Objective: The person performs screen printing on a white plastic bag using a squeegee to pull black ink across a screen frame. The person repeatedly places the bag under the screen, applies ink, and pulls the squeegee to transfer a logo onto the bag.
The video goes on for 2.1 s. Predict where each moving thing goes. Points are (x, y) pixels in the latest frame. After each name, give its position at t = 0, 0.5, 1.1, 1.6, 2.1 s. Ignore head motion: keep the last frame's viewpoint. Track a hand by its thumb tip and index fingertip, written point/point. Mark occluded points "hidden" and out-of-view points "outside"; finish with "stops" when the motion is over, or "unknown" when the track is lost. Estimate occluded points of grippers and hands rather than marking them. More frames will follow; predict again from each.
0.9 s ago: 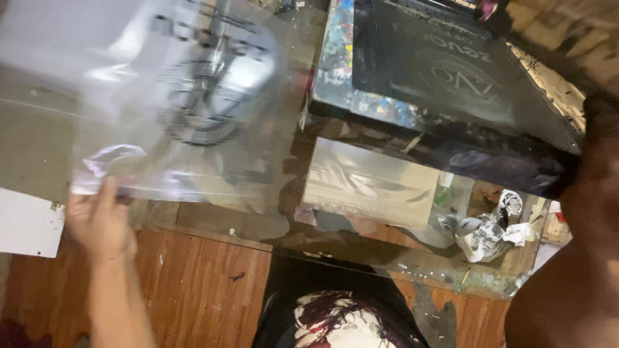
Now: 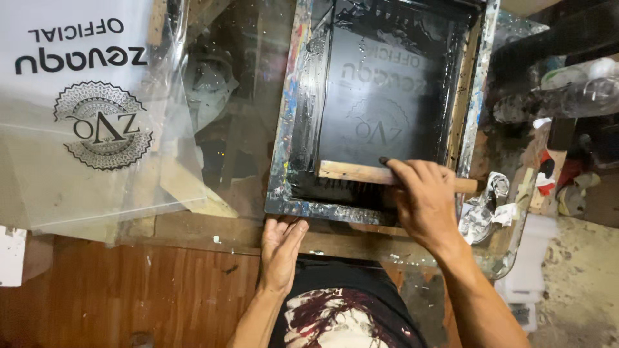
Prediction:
paint-splattered screen printing frame: (379, 97) (377, 103) (374, 100) (395, 91) (460, 46)
wooden squeegee: (397, 178) (386, 167) (412, 12) (437, 146) hidden
left hand: (303, 229)/(280, 239) (298, 228)/(289, 219) (294, 227)/(289, 219) (313, 257)/(297, 219) (306, 212)/(270, 181)
right hand: (398, 193)/(391, 165) (382, 175)/(379, 152) (407, 42)/outside (466, 169)/(470, 134) (613, 94)/outside

